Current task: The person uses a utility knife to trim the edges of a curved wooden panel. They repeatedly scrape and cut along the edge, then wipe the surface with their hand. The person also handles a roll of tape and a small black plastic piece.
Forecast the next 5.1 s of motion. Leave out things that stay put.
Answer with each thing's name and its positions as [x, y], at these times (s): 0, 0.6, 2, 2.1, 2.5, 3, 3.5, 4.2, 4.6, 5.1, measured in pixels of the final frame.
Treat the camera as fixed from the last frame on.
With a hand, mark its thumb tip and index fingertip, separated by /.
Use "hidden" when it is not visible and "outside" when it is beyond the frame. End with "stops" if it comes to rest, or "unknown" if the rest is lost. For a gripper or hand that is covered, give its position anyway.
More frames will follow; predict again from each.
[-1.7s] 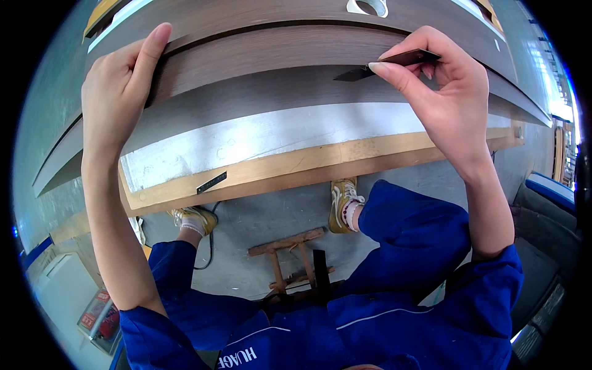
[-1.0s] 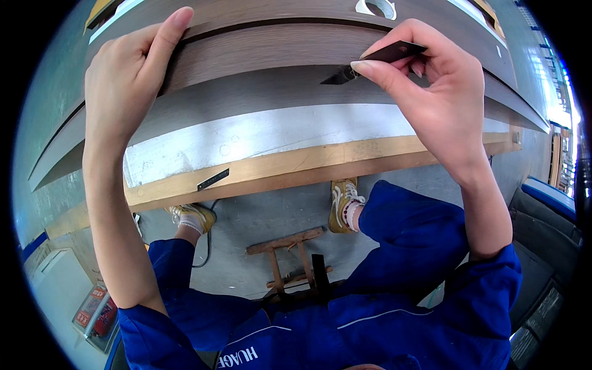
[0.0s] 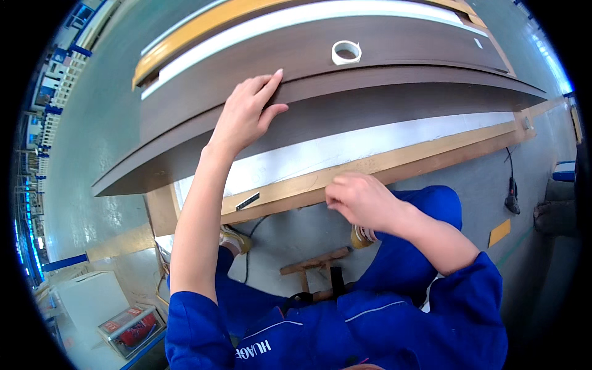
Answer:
black utility knife blade: [365, 159] [416, 190] [385, 164] hidden hidden hidden hidden hidden hidden hidden
left hand: [283, 106]/[281, 73] [284, 93]/[284, 65] [321, 95]/[318, 64] [299, 112]/[281, 72] [262, 121]/[252, 94] [259, 123]/[234, 94] [293, 124]/[264, 78] [325, 108]/[318, 67] [311, 101]/[312, 67] [333, 92]/[334, 59]
right hand: [335, 205]/[336, 201] [411, 189]/[416, 184] [386, 167]/[386, 164] [387, 168]/[388, 165] [390, 172]/[390, 169] [387, 173]/[387, 171] [386, 175]/[384, 174] [387, 171]/[389, 171] [382, 170]/[384, 170] [389, 170]/[389, 170]

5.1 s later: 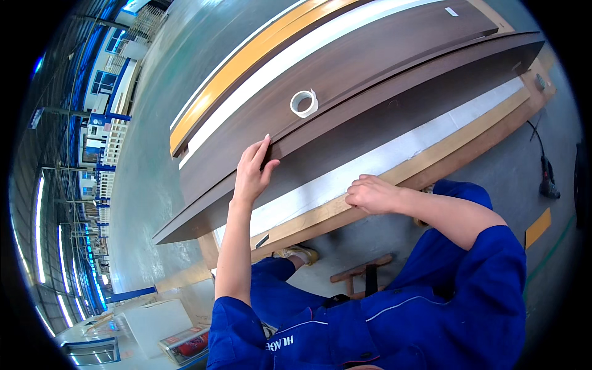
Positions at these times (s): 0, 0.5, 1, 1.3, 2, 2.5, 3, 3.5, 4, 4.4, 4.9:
left hand: [278, 160]/[269, 135] [291, 151]/[282, 126] [314, 138]/[306, 110] [318, 135]/[308, 107] [319, 125]/[319, 107] [316, 141]/[297, 110] [310, 140]/[303, 111] [319, 135]/[311, 107] [341, 123]/[328, 97] [352, 118]/[339, 88] [371, 106]/[356, 79]

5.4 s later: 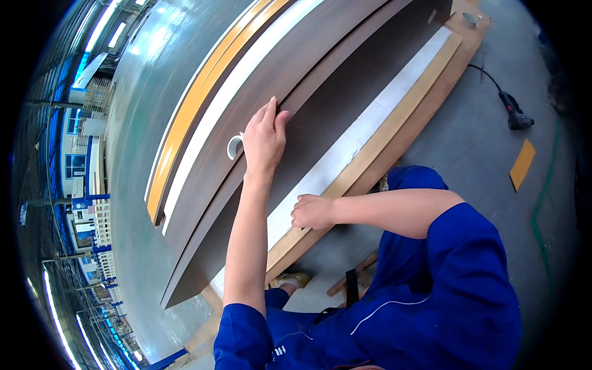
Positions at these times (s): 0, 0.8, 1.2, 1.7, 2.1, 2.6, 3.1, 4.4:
black utility knife blade: hidden hidden hidden hidden hidden [292, 215] [312, 237] [318, 220]
left hand: [292, 114]/[274, 99] [305, 101]/[282, 87] [296, 102]/[279, 89] [263, 149]/[249, 134] [255, 175]/[237, 151] [252, 179]/[237, 155] [254, 160]/[246, 144] [316, 229]/[305, 210]
right hand: [307, 221]/[307, 222] [299, 223]/[301, 220] [300, 221]/[303, 219] [308, 220]/[307, 223] [309, 221]/[309, 221] [290, 213]/[293, 212] [312, 237]/[311, 232] [315, 226]/[315, 225]

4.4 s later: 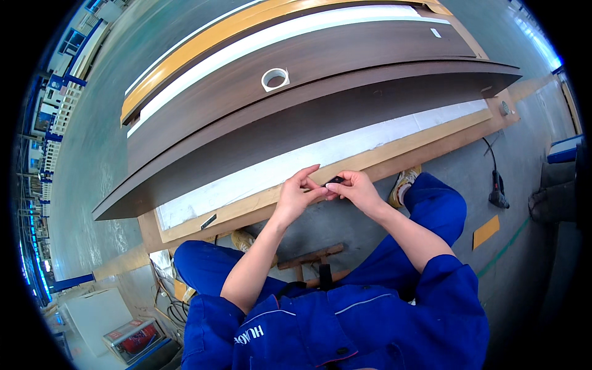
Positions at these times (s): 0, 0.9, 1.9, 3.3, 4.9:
black utility knife blade: [333, 182] [318, 205] hidden [457, 164] [453, 169]
small wooden folding stool: [312, 265] [318, 266] [424, 205] stops
left hand: [324, 191]/[317, 169] [340, 290]/[324, 298] [354, 109]/[333, 79] [411, 78]/[406, 58] [344, 103]/[333, 76]
right hand: [329, 186]/[327, 186] [316, 205]/[318, 204] [369, 189]/[372, 186] [457, 165]/[458, 164] [452, 171]/[453, 169]

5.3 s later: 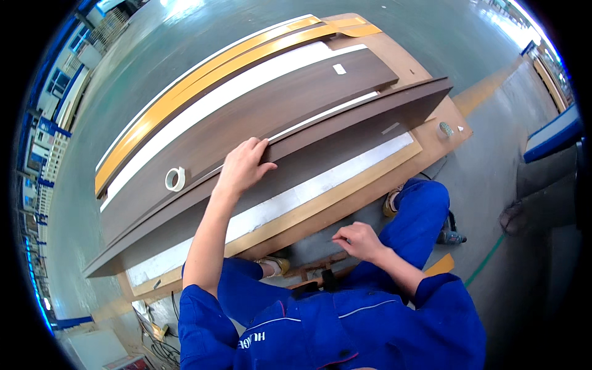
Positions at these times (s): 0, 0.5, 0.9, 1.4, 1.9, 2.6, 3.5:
left hand: [269, 165]/[263, 140] [310, 145]/[302, 118] [326, 125]/[326, 111] [326, 119]/[329, 111] [330, 122]/[339, 106] [323, 130]/[318, 103] [318, 132]/[331, 119]
right hand: [335, 240]/[339, 239] [334, 209]/[337, 206] [330, 224]/[330, 222] [324, 233]/[325, 232] [324, 234]/[323, 233] [326, 240]/[325, 239] [327, 241]/[327, 239]

